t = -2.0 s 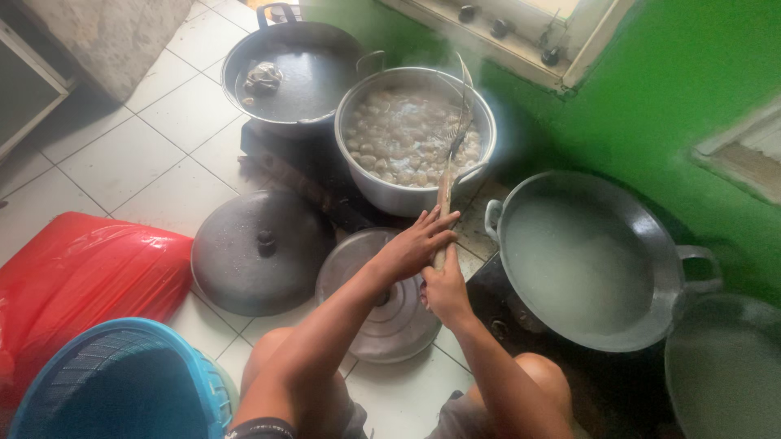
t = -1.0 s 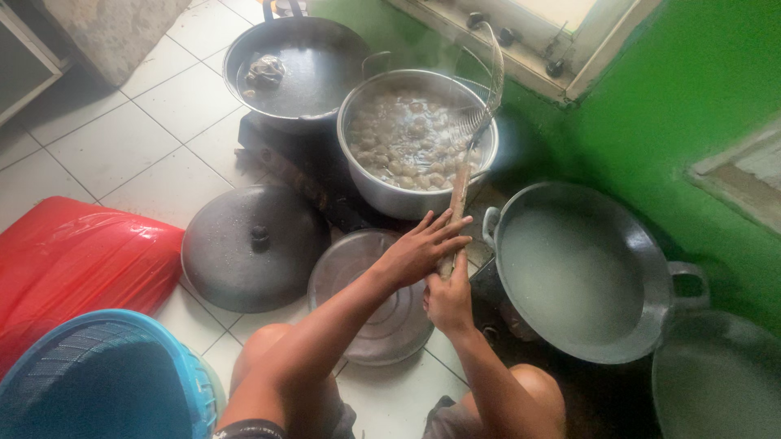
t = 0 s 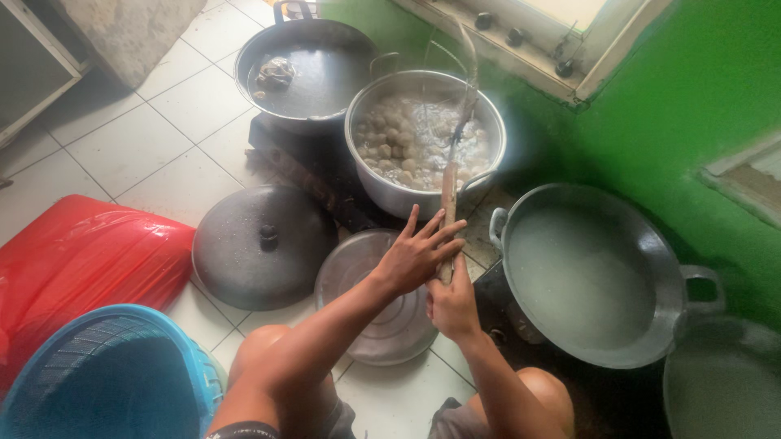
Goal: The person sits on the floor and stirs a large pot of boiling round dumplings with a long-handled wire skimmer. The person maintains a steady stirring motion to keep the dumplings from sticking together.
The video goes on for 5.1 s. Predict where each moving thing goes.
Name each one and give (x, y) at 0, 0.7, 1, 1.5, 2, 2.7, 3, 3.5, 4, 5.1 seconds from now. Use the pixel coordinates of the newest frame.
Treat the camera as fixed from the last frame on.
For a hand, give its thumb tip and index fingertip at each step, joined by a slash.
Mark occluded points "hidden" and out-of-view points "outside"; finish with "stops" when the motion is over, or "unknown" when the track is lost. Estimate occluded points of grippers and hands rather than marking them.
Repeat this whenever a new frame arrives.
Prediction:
wire skimmer with wooden handle: (451, 161) (442, 170) (440, 165) (469, 168) (446, 170) (450, 153) (468, 158) (443, 173) (446, 150) (443, 172)
left hand: (439, 260)/(460, 240) (437, 257)/(450, 245) (434, 261)/(450, 244) (441, 263)/(468, 246) (440, 255)/(448, 246) (439, 256)/(461, 239) (442, 264)/(474, 235) (431, 256)/(449, 241) (438, 257)/(460, 241) (445, 244)/(454, 233)
right hand: (430, 278)/(453, 238) (425, 272)/(433, 239) (428, 279)/(434, 242) (432, 274)/(448, 243) (426, 274)/(437, 242) (429, 277)/(441, 239) (432, 274)/(459, 235) (425, 278)/(438, 239) (429, 282)/(434, 249) (433, 277)/(439, 241)

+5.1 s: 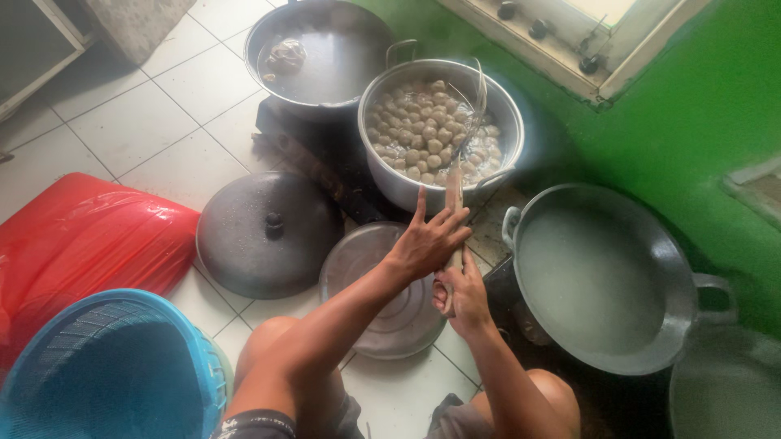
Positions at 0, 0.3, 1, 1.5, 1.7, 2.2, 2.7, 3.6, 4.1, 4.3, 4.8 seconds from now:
wire skimmer with wooden handle: (456, 167) (449, 164) (473, 158) (450, 169) (451, 160) (469, 153) (452, 170) (466, 152) (452, 162) (448, 158) (471, 158)
left hand: (455, 241)/(465, 230) (449, 245)/(461, 232) (451, 249)/(472, 227) (445, 243)/(455, 235) (443, 248)/(458, 234) (444, 252)/(474, 229) (439, 247)/(450, 241) (439, 255)/(470, 228) (443, 246)/(458, 235) (446, 244)/(460, 234) (448, 262)/(489, 231)
right hand: (442, 274)/(449, 238) (441, 282)/(451, 239) (437, 263)/(469, 224) (437, 272)/(445, 235) (439, 280)/(449, 239) (432, 279)/(464, 241) (427, 270)/(442, 237) (429, 275)/(456, 237) (434, 272)/(450, 235) (437, 277)/(441, 244) (450, 270)/(461, 238)

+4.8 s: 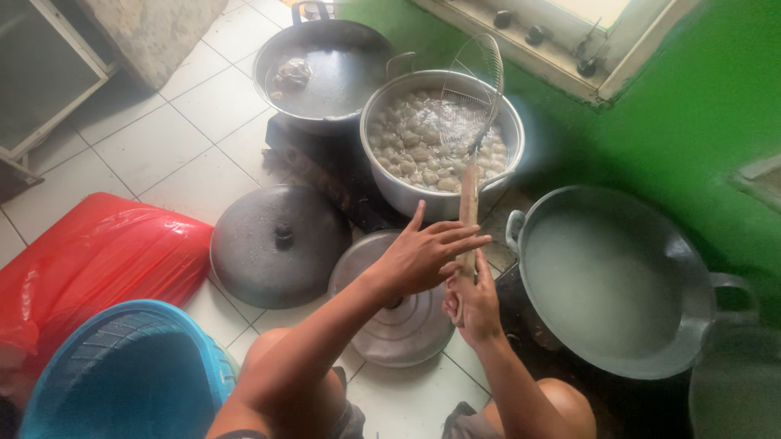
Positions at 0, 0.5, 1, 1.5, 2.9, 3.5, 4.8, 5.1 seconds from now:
wire skimmer with wooden handle: (471, 163) (460, 174) (483, 167) (499, 165) (483, 176) (456, 171) (453, 165) (472, 157)
left hand: (452, 267)/(492, 234) outside/(644, 392) (538, 296)/(536, 242) (476, 264)/(486, 270) (477, 254)/(466, 217) (466, 251)/(447, 207) (470, 259)/(467, 214) (472, 257)/(467, 213)
right hand: (455, 275)/(465, 243) (478, 297)/(473, 255) (484, 271)/(483, 240) (464, 273)/(481, 244) (446, 276)/(462, 251) (445, 295)/(457, 254) (446, 272)/(458, 237) (445, 275)/(469, 238)

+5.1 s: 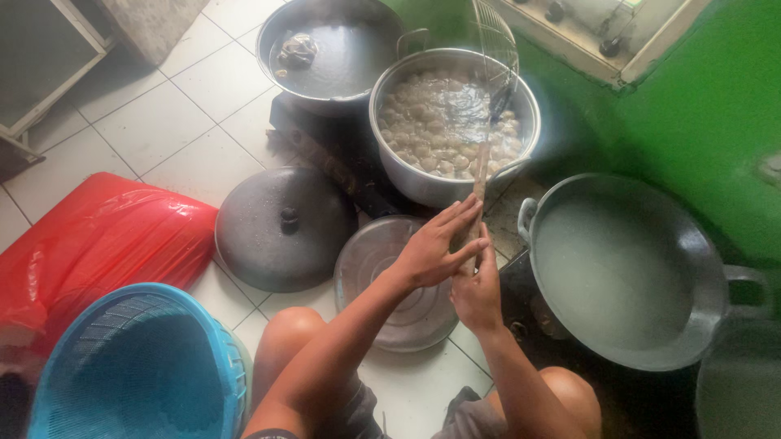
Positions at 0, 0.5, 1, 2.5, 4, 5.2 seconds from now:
wire skimmer with wooden handle: (486, 141) (485, 151) (470, 153) (469, 151) stops
left hand: (484, 245)/(479, 200) (483, 248)/(475, 214) (481, 241)/(471, 201) (474, 227)/(463, 194) stops
right hand: (454, 263)/(479, 226) (462, 240)/(473, 215) (463, 269)/(473, 230) (463, 276)/(476, 230) (460, 277)/(473, 232) (457, 270)/(473, 230)

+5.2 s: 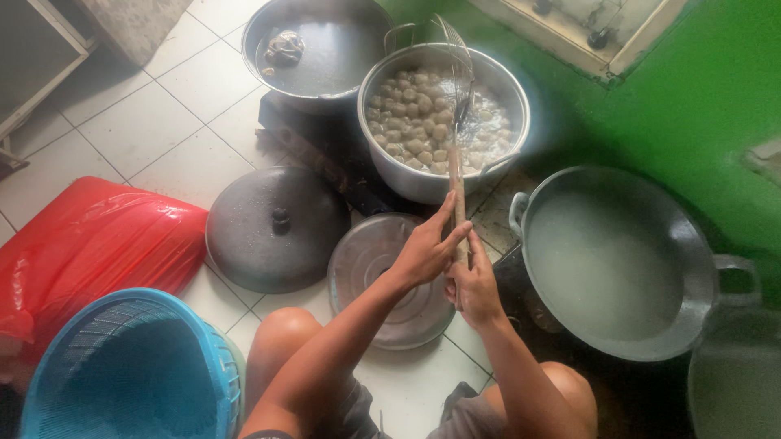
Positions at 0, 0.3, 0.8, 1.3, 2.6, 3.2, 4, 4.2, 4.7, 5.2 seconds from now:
wire skimmer with wooden handle: (454, 146) (453, 133) (486, 145) (460, 146) (466, 147) (451, 136) (464, 150) (453, 148) (467, 134) (478, 147)
left hand: (467, 226)/(451, 190) (463, 225)/(448, 183) (474, 239)/(468, 206) (464, 228)/(453, 199) (466, 228)/(455, 200) (457, 219)/(445, 188) (465, 231)/(454, 205) (460, 220)/(450, 192) (460, 223)/(453, 192) (467, 233)/(461, 210)
right hand: (450, 267)/(465, 226) (445, 270)/(460, 225) (456, 243)/(475, 215) (456, 262)/(469, 222) (458, 249)/(467, 217) (450, 277)/(463, 225) (457, 257)/(470, 223) (453, 274)/(462, 226) (447, 265)/(471, 220) (456, 243)/(468, 216)

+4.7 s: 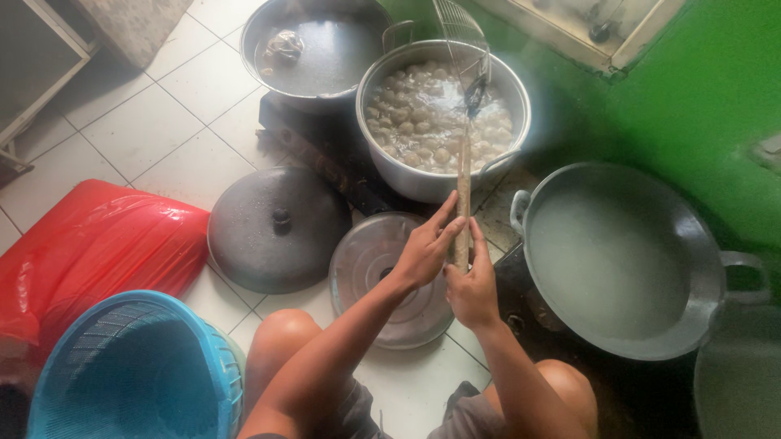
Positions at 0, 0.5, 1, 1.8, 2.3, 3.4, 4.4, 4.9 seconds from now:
wire skimmer with wooden handle: (466, 132) (478, 145) (457, 148) (475, 141) (462, 147) (478, 147) (449, 139) (472, 149)
left hand: (460, 222)/(453, 191) (467, 232)/(461, 209) (463, 220)/(452, 192) (468, 233)/(460, 204) (466, 227)/(454, 199) (470, 233)/(460, 208) (455, 220)/(445, 189) (470, 235)/(461, 207)
right hand: (448, 264)/(472, 219) (457, 242)/(469, 214) (455, 266)/(466, 225) (446, 251)/(478, 215) (457, 262)/(471, 224) (456, 250)/(474, 220) (450, 279)/(462, 225) (459, 253)/(470, 223)

